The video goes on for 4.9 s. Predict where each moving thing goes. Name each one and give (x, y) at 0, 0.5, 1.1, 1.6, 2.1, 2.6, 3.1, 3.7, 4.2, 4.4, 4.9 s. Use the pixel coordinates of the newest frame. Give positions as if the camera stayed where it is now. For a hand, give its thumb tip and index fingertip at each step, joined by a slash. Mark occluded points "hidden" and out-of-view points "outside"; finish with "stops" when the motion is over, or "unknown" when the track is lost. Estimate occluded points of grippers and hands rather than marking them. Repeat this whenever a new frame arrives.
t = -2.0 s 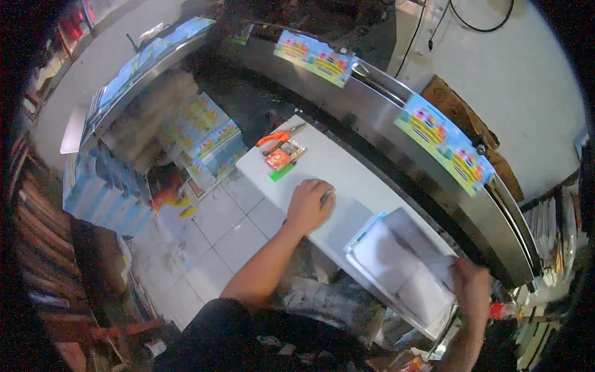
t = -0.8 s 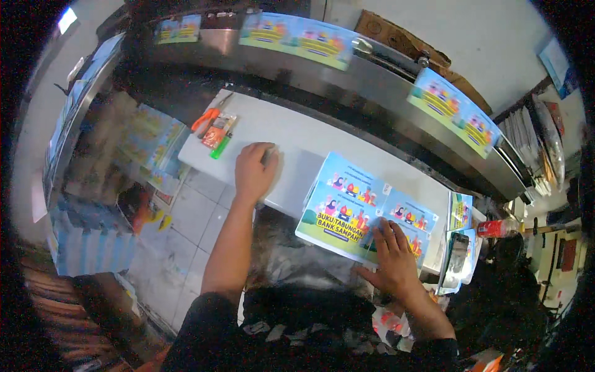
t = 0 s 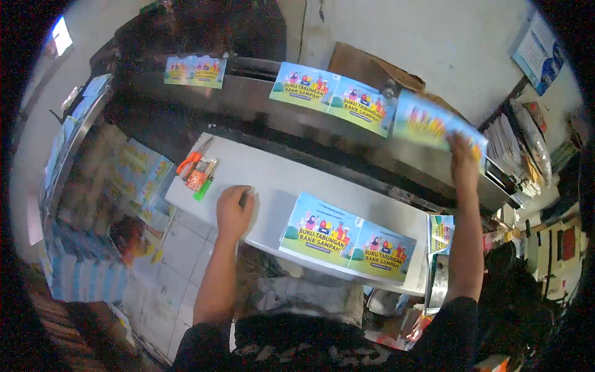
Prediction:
blue and yellow booklet: (439, 128) (185, 65) stops
blue and yellow booklet: (351, 239) (340, 238) (424, 100) (325, 93) stops
blue and yellow booklet: hidden hidden (341, 231) (341, 231) (329, 226) (464, 86) (438, 113) (459, 116) (443, 134) (272, 78) (272, 78)
right hand: (458, 154)/(451, 135) (358, 285)/(363, 258) (471, 145)/(467, 125) (428, 195)/(430, 179) (363, 263)/(364, 236) (495, 127)/(496, 117) (485, 139)/(485, 125) (484, 136)/(480, 125) (446, 178)/(440, 164) (375, 231)/(378, 204) (358, 260)/(364, 235)

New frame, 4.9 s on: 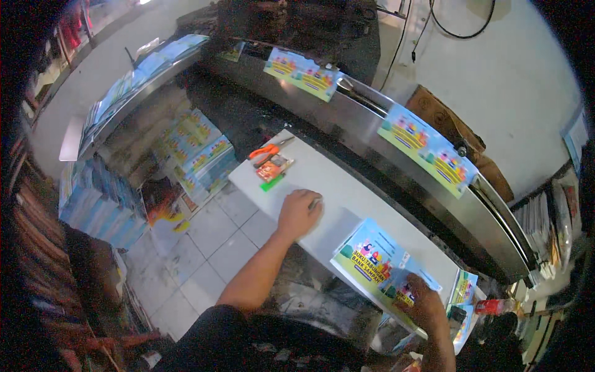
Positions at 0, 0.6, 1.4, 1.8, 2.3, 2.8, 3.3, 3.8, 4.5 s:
blue and yellow booklet: (386, 272) (389, 271) (496, 215) (423, 142) stops
blue and yellow booklet: hidden hidden (394, 271) (390, 266) (388, 266) (510, 174) (418, 139) stops
blue and yellow booklet: hidden hidden hidden hidden hidden (391, 267) (391, 267) (387, 264) (502, 197)
right hand: (394, 308)/(407, 286) (392, 306)/(403, 286) (494, 243)/(496, 235) (383, 305)/(399, 280) (390, 300)/(403, 277) (532, 220)/(536, 202) (470, 253)/(476, 244) (391, 303)/(404, 278) (507, 229)/(511, 214)

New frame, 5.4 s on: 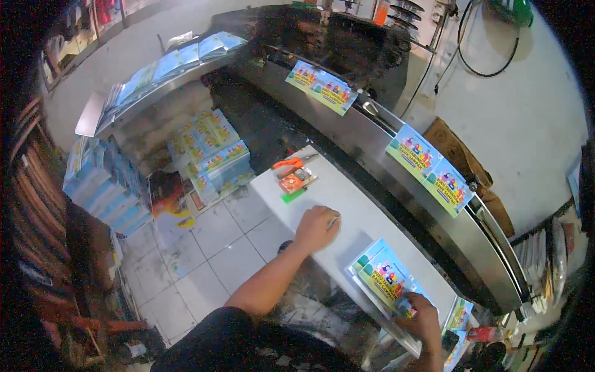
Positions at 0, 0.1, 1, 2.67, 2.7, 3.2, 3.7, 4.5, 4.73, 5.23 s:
blue and yellow booklet: (390, 286) (393, 295) (304, 77) stops
blue and yellow booklet: hidden hidden (387, 283) (411, 154) stops
left hand: (338, 221)/(337, 218) (338, 221)/(336, 217) (335, 223)/(334, 218) (328, 220)/(329, 217) (329, 219)/(330, 216) (440, 320)/(475, 258) (341, 59)/(330, 55) (335, 70)/(336, 64) (342, 64)/(334, 61) (342, 65)/(330, 63)
right hand: (398, 318)/(408, 295) (413, 310)/(416, 295) (404, 311)/(419, 290) (405, 304)/(406, 292) (400, 310)/(401, 296) (400, 286)/(401, 278) (374, 281)/(378, 276) (343, 333)/(342, 329) (348, 296)/(347, 291) (342, 284)/(342, 282)

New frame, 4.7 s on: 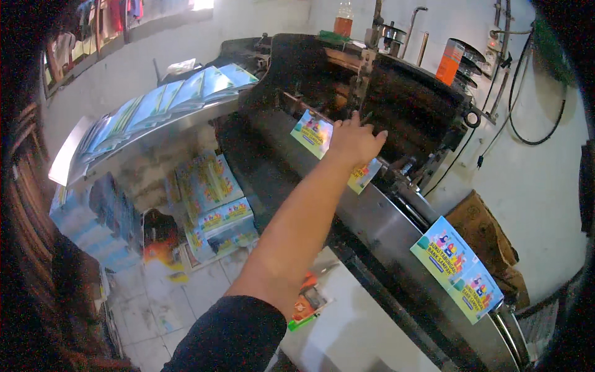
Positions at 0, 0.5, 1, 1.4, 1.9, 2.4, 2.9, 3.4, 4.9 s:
left hand: (382, 133)/(368, 125) (382, 134)/(363, 126) (381, 137)/(362, 123) (377, 138)/(362, 123) (379, 136)/(364, 123) (379, 139)/(365, 122) (271, 211)/(270, 214) (296, 229)/(289, 224) (293, 233)/(284, 231)
right hand: outside outside outside outside outside (445, 335)/(449, 331) (388, 120)/(368, 102) (379, 126)/(358, 109) (370, 131)/(359, 109)

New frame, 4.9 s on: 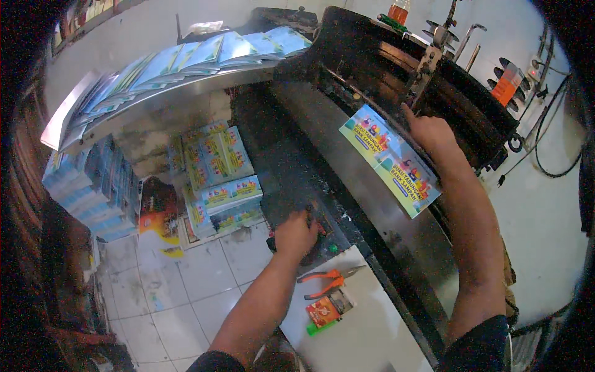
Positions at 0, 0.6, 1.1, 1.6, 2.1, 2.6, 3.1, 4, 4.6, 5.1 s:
blue and yellow booklet: hidden hidden hidden hidden hidden hidden outside outside (539, 236) (475, 277)
left hand: (316, 223)/(306, 220) (315, 225)/(307, 221) (317, 226)/(307, 219) (316, 225)/(304, 218) (312, 225)/(304, 219) (323, 228)/(313, 222) (324, 215)/(318, 203) (375, 339)/(376, 329) (377, 343)/(376, 337) (375, 341)/(375, 336)
right hand: (415, 129)/(406, 104) (422, 130)/(404, 109) (418, 125)/(406, 110) (417, 123)/(406, 105) (424, 117)/(411, 96) (437, 114)/(434, 96) outside outside (520, 282)/(532, 262) (439, 362)/(457, 343)

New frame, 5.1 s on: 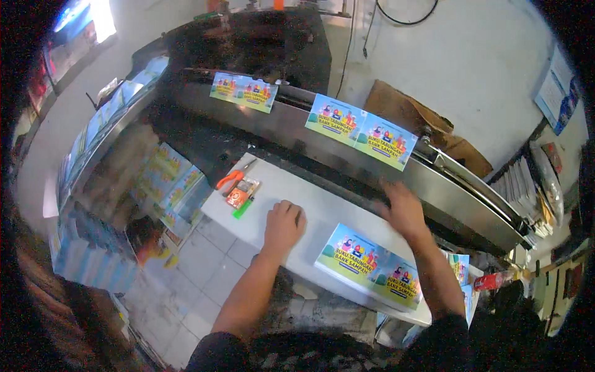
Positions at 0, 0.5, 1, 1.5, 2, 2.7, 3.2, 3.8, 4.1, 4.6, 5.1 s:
blue and yellow booklet: (374, 267) (370, 271) (494, 141) (374, 142) stops
blue and yellow booklet: hidden hidden (372, 268) (372, 268) (372, 268) (372, 268) (372, 268) (376, 271) (377, 268) (463, 173) (469, 194)
left hand: (299, 216)/(297, 212) (303, 217)/(301, 214) (303, 218)/(301, 213) (304, 219)/(301, 215) (307, 217)/(304, 213) (315, 221)/(313, 215) (315, 221)/(312, 214) (311, 220)/(309, 214) (309, 219)/(306, 213) (300, 220)/(298, 215) (306, 222)/(303, 215)
right hand: (375, 212)/(380, 188) (383, 304)/(389, 283) (508, 189)/(506, 167) (436, 254)/(438, 237) (383, 296)/(386, 272) (345, 247)/(344, 226) (379, 274)/(382, 258) (383, 306)/(388, 285) (385, 306)/(392, 283) (492, 205)/(491, 189) (462, 226)/(463, 213)

